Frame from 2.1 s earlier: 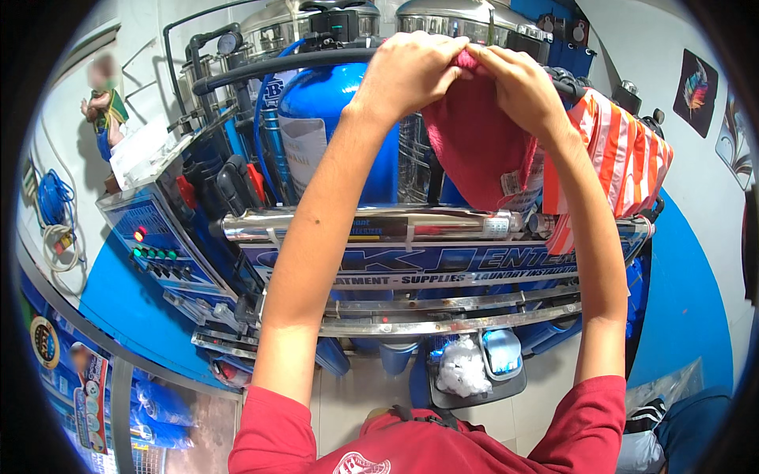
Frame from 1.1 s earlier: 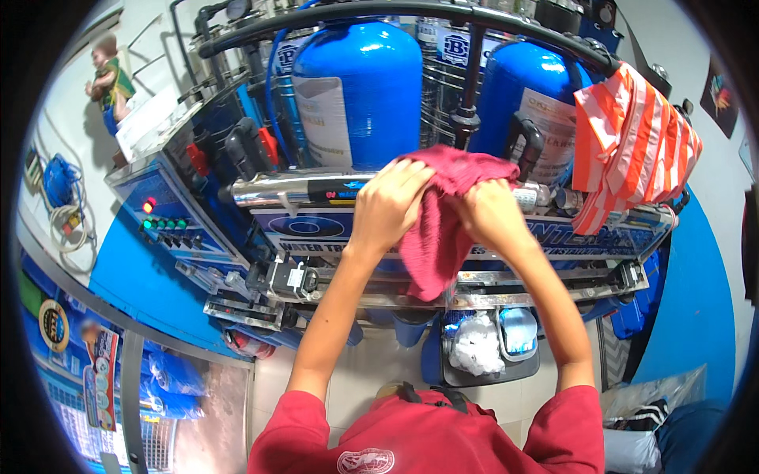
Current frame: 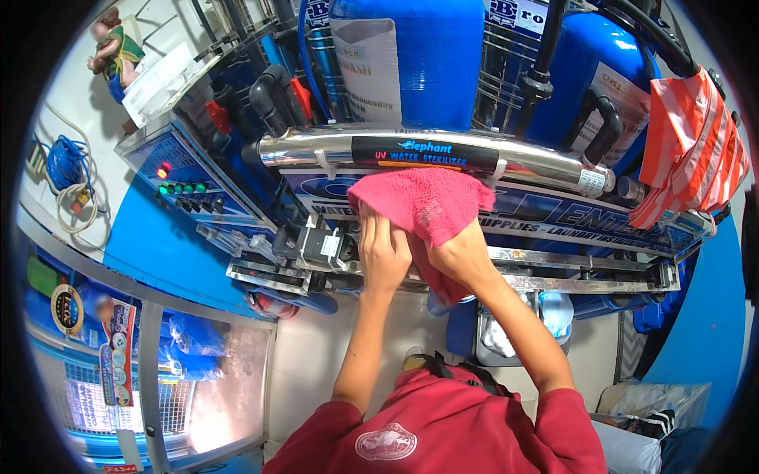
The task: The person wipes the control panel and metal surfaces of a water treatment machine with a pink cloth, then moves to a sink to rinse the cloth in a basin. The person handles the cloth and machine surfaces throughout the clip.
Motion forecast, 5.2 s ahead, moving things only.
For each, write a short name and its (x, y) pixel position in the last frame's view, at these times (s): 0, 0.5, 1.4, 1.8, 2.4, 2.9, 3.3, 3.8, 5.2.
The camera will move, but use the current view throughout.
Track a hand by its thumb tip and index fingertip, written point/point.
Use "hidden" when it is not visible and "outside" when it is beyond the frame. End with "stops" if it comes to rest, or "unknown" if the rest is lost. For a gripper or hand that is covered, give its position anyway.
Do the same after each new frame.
pink cloth: (425, 211) (450, 210) (401, 203) (439, 207) (422, 227) (376, 318) (320, 195) (322, 200) (312, 215)
left hand: (401, 231)/(392, 206) (439, 216)/(435, 199) (391, 208)/(372, 177) (435, 226)/(423, 196) (448, 259)/(423, 214) (380, 316)/(349, 287) (319, 221)/(310, 194) (320, 199)/(314, 181) (314, 199)/(298, 172)
right hand: (428, 239)/(423, 211) (449, 225)/(449, 201) (402, 223)/(406, 223) (458, 221)/(459, 223) (414, 249)/(405, 221) (363, 327)/(358, 298) (316, 217)/(312, 198) (327, 210)/(333, 208) (328, 207)/(324, 178)

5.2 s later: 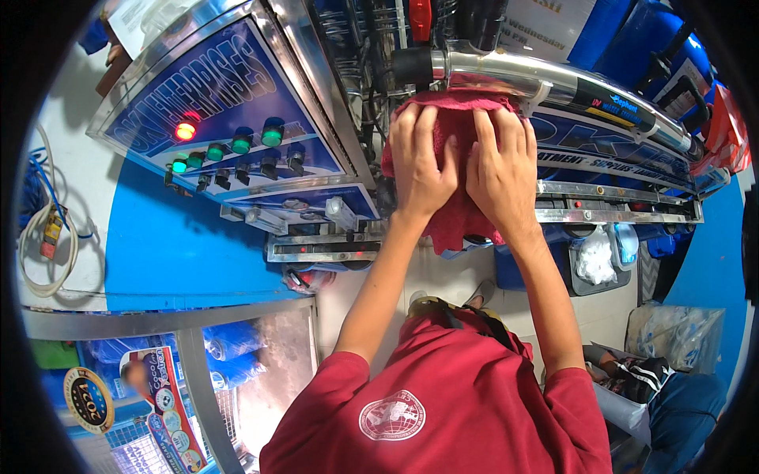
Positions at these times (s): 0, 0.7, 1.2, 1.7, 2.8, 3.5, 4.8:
pink cloth: (459, 160) (448, 164) (442, 163) (447, 160) (452, 171) (473, 202) (572, 180)
left hand: (452, 140)/(433, 105) (434, 89)/(440, 77) (437, 83)/(443, 73) (440, 76)/(444, 67) (435, 111)/(432, 83) (389, 150)/(393, 129) (564, 142)/(569, 118)
right hand: (480, 150)/(481, 113) (479, 146)/(481, 102) (468, 152)/(481, 103) (485, 138)/(498, 92) (486, 138)/(504, 92) (400, 172)/(404, 133) (591, 160)/(608, 133)

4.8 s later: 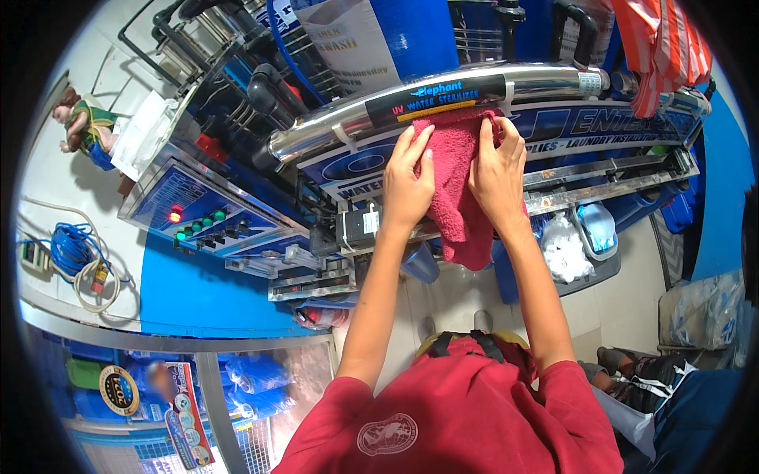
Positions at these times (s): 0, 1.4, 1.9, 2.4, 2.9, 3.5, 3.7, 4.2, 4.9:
pink cloth: (455, 184) (457, 181) (453, 180) (448, 177) (448, 177) (463, 180) (458, 176) (426, 183) (410, 171)
left hand: (429, 152)/(429, 127) (406, 180)/(413, 143) (405, 175)/(411, 143) (419, 173)/(416, 135) (435, 180)/(408, 147) (456, 163)/(456, 143) (459, 166)/(469, 156) (418, 174)/(419, 148) (402, 223)/(395, 187)
right hand: (482, 156)/(487, 120) (503, 145)/(486, 124) (501, 143)/(485, 123) (480, 156)/(477, 118) (470, 159)/(467, 121) (484, 149)/(489, 113) (479, 144)/(488, 112) (433, 149)/(441, 134) (396, 189)/(389, 155)

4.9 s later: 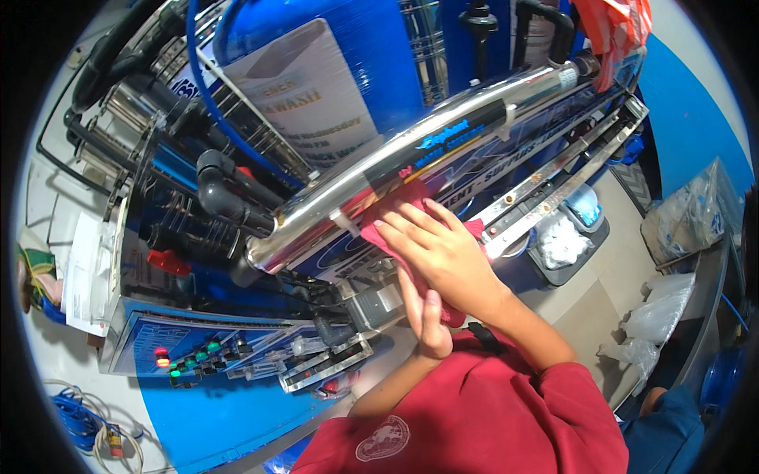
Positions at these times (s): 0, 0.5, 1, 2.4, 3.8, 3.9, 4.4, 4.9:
pink cloth: (415, 231) (553, 220) (593, 129) (519, 171) (538, 167) (559, 156) (579, 139) (600, 144)
left hand: (428, 290)/(399, 251) (566, 222)/(556, 185) (577, 123)/(559, 103) (520, 173)/(489, 143) (537, 166)/(510, 143) (556, 150)/(532, 131) (581, 128)/(554, 117) (599, 140)/(580, 128)
right hand: (409, 256)/(390, 222) (571, 211)/(558, 193) (583, 129)/(577, 99) (518, 149)/(507, 131) (528, 138)/(520, 129) (546, 124)/(537, 111) (568, 107)/(563, 99) (595, 130)/(585, 101)

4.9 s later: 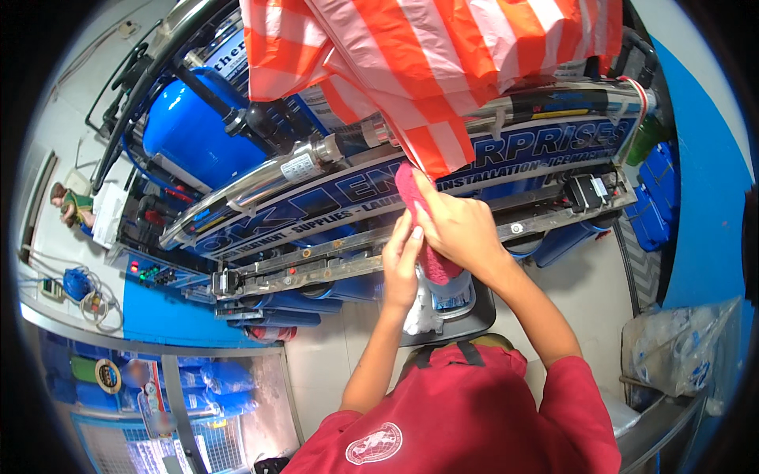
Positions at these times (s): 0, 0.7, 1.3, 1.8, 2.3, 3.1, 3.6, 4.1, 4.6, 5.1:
pink cloth: (425, 231) (473, 200) (476, 203) (467, 199) (474, 201) (438, 237) (538, 196) (519, 192) (555, 188) (542, 188)
left hand: (418, 227)/(418, 203) (472, 202)/(460, 166) (461, 197)/(459, 182) (463, 190)/(454, 162) (469, 185)/(470, 163) (409, 195)/(413, 169) (531, 199)/(523, 164) (514, 177)/(498, 151) (550, 173)/(524, 133) (537, 180)/(516, 133)
right hand: (422, 211)/(421, 171) (476, 156)/(478, 131) (473, 178)/(471, 155) (469, 185)/(471, 151) (474, 181)/(483, 135) (425, 193)/(435, 196) (545, 176)/(545, 144) (519, 159)/(520, 125) (560, 151)/(557, 117) (542, 151)/(532, 122)

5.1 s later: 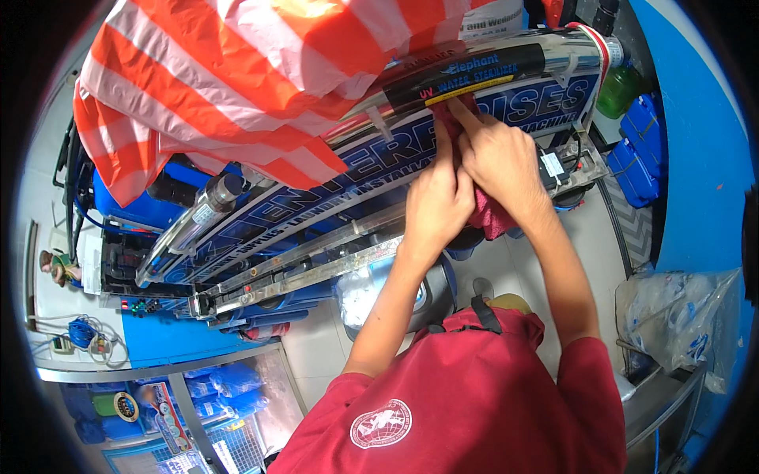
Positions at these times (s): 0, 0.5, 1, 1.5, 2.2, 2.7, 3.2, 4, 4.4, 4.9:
pink cloth: (472, 178) (523, 162) (498, 160) (573, 88) (612, 52) (592, 21) (427, 214) (417, 224) (333, 263) (382, 235)
left hand: (464, 170)/(432, 117) (521, 170)/(505, 132) (511, 174)/(514, 168) (510, 109)/(504, 80) (604, 133)/(604, 61) (633, 109)/(610, 42) (370, 232)/(365, 203) (424, 244)/(392, 215) (320, 271)/(288, 263) (382, 255)/(355, 242)
right hand: (467, 134)/(452, 100) (542, 104)/(530, 78) (506, 126)/(494, 91) (613, 43)/(621, 14) (620, 29)/(622, 13) outside (437, 178)/(427, 169) (430, 242)/(408, 210) (330, 273)/(315, 254) (394, 253)/(370, 233)

